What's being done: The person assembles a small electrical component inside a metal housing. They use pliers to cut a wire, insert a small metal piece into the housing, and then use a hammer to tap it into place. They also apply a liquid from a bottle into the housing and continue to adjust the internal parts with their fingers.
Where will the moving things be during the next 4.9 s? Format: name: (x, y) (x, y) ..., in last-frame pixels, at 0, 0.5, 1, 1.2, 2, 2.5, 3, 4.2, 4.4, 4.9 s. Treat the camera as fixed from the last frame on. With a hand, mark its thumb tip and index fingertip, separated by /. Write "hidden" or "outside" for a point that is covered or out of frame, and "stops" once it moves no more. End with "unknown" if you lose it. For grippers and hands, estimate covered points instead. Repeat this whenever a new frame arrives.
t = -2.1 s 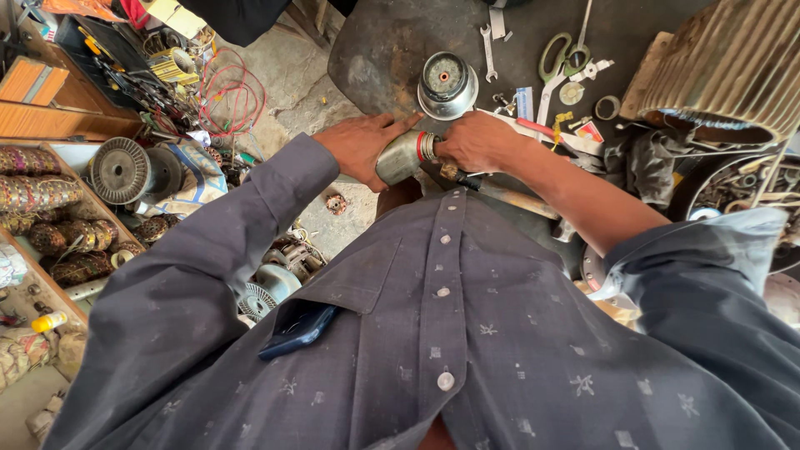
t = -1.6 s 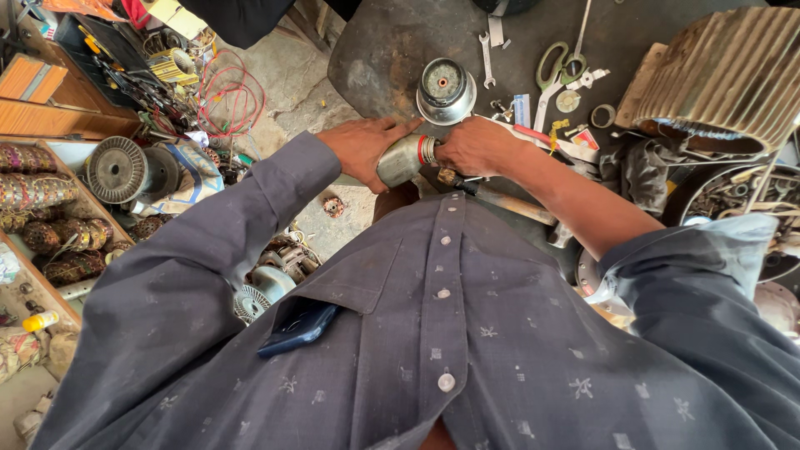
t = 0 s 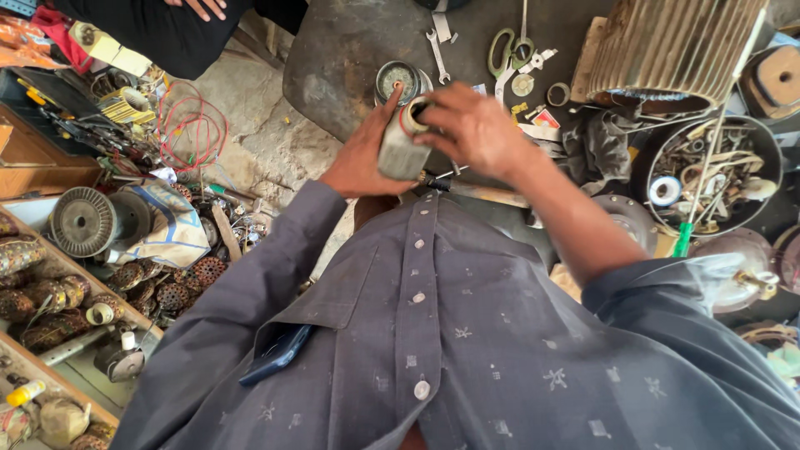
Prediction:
plastic oil bottle with red neck ring: (405, 141) (474, 46) (464, 27) (451, 32) (432, 26) stops
small metal mixer blade with shaft: hidden hidden hidden hidden (440, 136) (431, 137) (414, 107) (422, 122) (426, 125) (418, 133)
left hand: (414, 187)/(397, 84) (414, 128)/(397, 75) (468, 138)/(464, 107) (469, 137)/(468, 100) (448, 142)/(450, 106) (419, 142)/(420, 105) (402, 113)/(404, 79) (412, 115)/(412, 82) (415, 118)/(414, 85) (409, 129)/(409, 93)
right hand: (422, 143)/(427, 123) (482, 26)/(496, 16) (482, 9)/(498, 1) (476, 24)/(493, 13) (495, 67)/(497, 34) (450, 145)/(445, 126) (441, 123)/(429, 100) (427, 123)/(432, 111) (430, 124)/(436, 112) (424, 135)/(427, 124)

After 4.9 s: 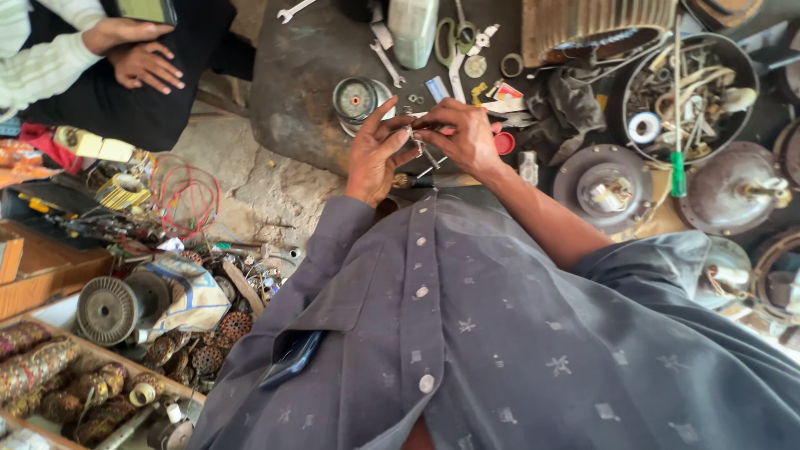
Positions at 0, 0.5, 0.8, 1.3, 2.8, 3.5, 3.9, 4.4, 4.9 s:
steel mixer jar with black base: (360, 104) (360, 104) (360, 104) (360, 104) (383, 115) (354, 88) (366, 82) (371, 79) (361, 65)
small metal mixer blade with shaft: (414, 134) (401, 149) (403, 148) (412, 145) (480, 155) (394, 106) (399, 104) (408, 101) hidden
left hand: (405, 132)/(395, 100) (389, 144)/(384, 114) (391, 150)/(381, 118) (405, 144)/(390, 108) (412, 151)/(410, 92) (370, 99)/(381, 85) (371, 83)/(401, 79) (376, 73)/(412, 75) (372, 67)/(374, 50)
right hand: (421, 134)/(421, 123) (410, 151)/(407, 138) (406, 145)/(408, 141) (418, 141)/(418, 140) (480, 157)/(481, 150) (401, 111)/(400, 96) (407, 109)/(402, 91) (404, 99)/(414, 81) (428, 94)/(425, 85)

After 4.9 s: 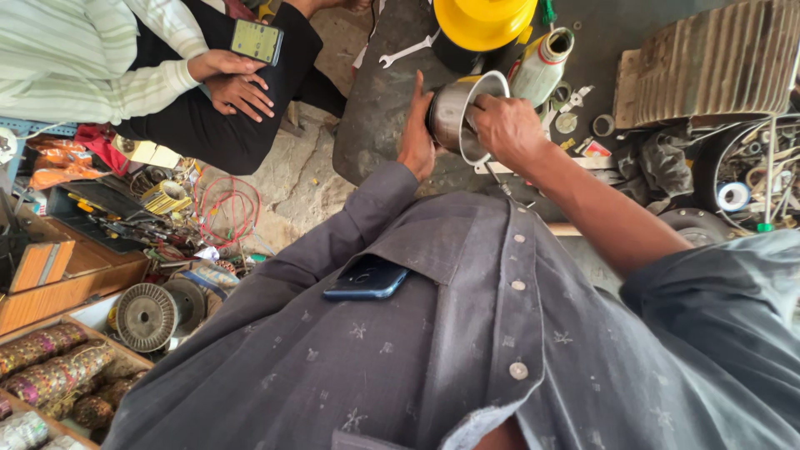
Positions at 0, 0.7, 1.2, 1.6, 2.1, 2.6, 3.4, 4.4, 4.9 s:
steel mixer jar with black base: (468, 119) (521, 133) (535, 157) (534, 153) (521, 151) (496, 138) (499, 118) (489, 119) (490, 130)
small metal mixer blade with shaft: hidden hidden hidden hidden hidden hidden (487, 129) (475, 132) (476, 148)
left hand: (424, 97)/(424, 80) (506, 146)/(458, 34) (532, 182)/(489, 48) (525, 173)/(480, 41) (509, 162)/(463, 43) (456, 118)/(447, 73) (447, 110)/(481, 104) (441, 114)/(470, 105) (439, 119)/(464, 111)
right hand: (476, 127)/(473, 118) (500, 140)/(499, 120) (504, 179)/(524, 123) (508, 148)/(509, 117) (488, 172)/(490, 145) (494, 147)/(487, 153) (502, 133)/(505, 108) (477, 128)/(506, 115) (487, 148)/(483, 126)

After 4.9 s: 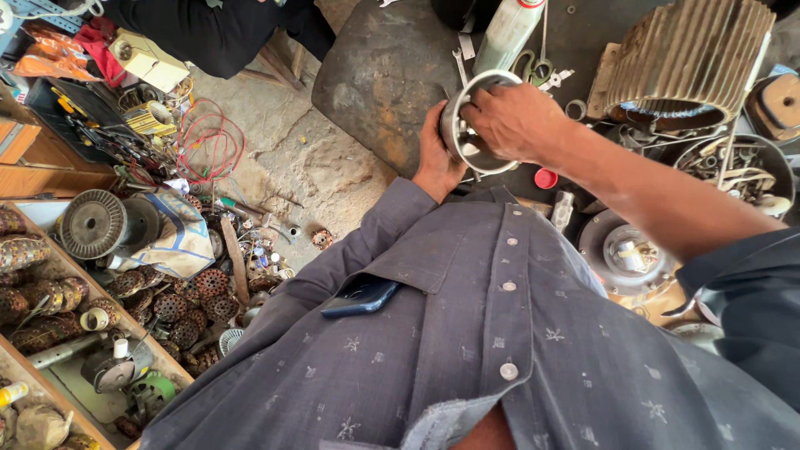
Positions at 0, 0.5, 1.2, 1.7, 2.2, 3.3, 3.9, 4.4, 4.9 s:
steel mixer jar with black base: (485, 121) (470, 163) (417, 116) (414, 122) (414, 122) (414, 122) (414, 122) (417, 121) (409, 124)
small metal mixer blade with shaft: (468, 132) (487, 145) (508, 157) (452, 164) (430, 185) (452, 157) (465, 160) (503, 167) (489, 137)
small metal washer: hidden hidden (479, 129) (479, 129) (482, 134) (459, 146) hidden hidden hidden
left hand: (440, 102)/(466, 101) (426, 137)/(409, 118) (435, 122)/(399, 69) (454, 160)/(442, 131) (426, 174)/(423, 160) (449, 152)/(455, 140) (451, 145)/(447, 133) (432, 128)/(404, 69) (422, 136)/(399, 74)
right hand: (478, 135)/(479, 113) (473, 169)/(476, 156) (496, 166)/(516, 153) (458, 171)/(466, 156) (468, 143)/(477, 133) (465, 159)/(464, 151) (461, 167)/(468, 153) (487, 169)/(496, 160) (485, 143)/(484, 129)

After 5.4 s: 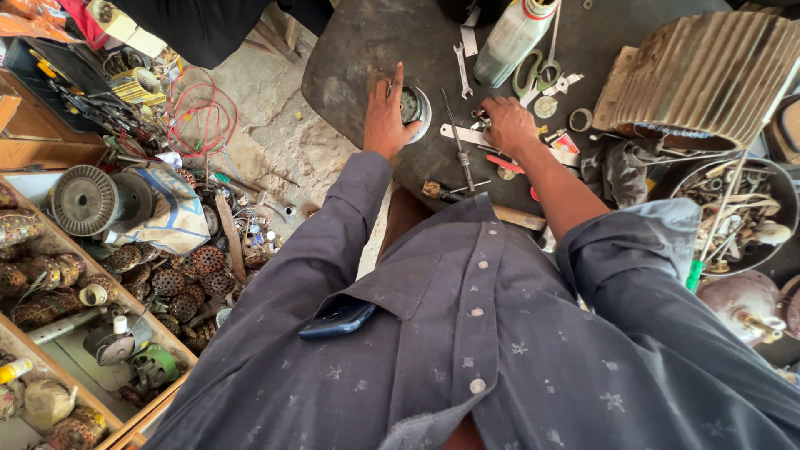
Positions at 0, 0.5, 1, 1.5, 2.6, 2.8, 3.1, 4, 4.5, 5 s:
steel mixer jar with black base: (410, 112) (403, 123) (441, 127) (455, 117) (459, 103) (458, 101) (457, 98) stops
small metal mixer blade with shaft: (482, 120) (491, 114) (434, 125) (443, 117) (443, 99) stops
left hand: (422, 122)/(398, 55) (377, 119)/(366, 87) (398, 114)/(428, 98) (409, 105)/(437, 93) (410, 84)/(440, 77) (411, 82)/(443, 75) (410, 76)/(443, 69) (413, 75)/(448, 66) stops
right hand: (482, 129)/(478, 107) (483, 125)/(489, 109) (443, 131)/(440, 113) (447, 121)/(448, 102) (441, 102)/(472, 99) (453, 98)/(473, 87) (453, 108)/(460, 93) (444, 99)/(477, 98) (463, 94)/(463, 87) (446, 105)/(474, 101)

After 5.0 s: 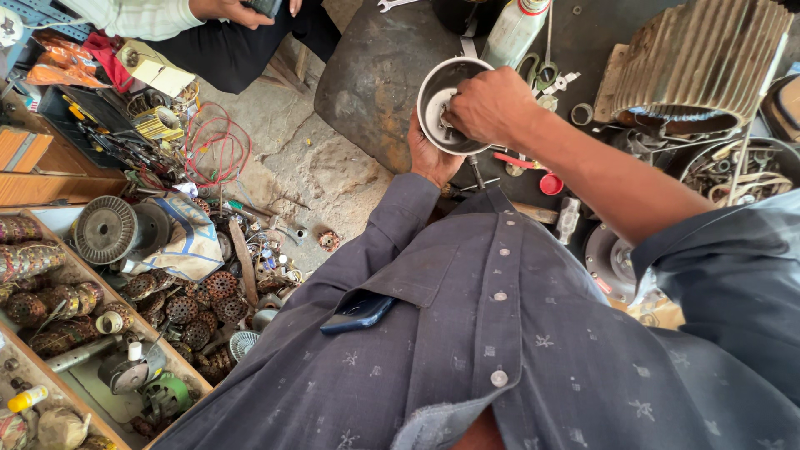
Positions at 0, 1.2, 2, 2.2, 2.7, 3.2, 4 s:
small metal mixer blade with shaft: (446, 120) (453, 123) (455, 126) (456, 126) (452, 121) (454, 125) (463, 127)
left hand: (417, 99)/(451, 84) (425, 100)/(467, 93) (427, 101)/(469, 93) (427, 99)/(472, 92) (429, 100)/(473, 92) stops
right hand: (449, 120)/(475, 115) (463, 110)/(451, 108) (458, 112)/(467, 102) (465, 108)/(447, 106) (462, 128)/(478, 107) (457, 118)/(490, 110) (472, 113)/(461, 113)

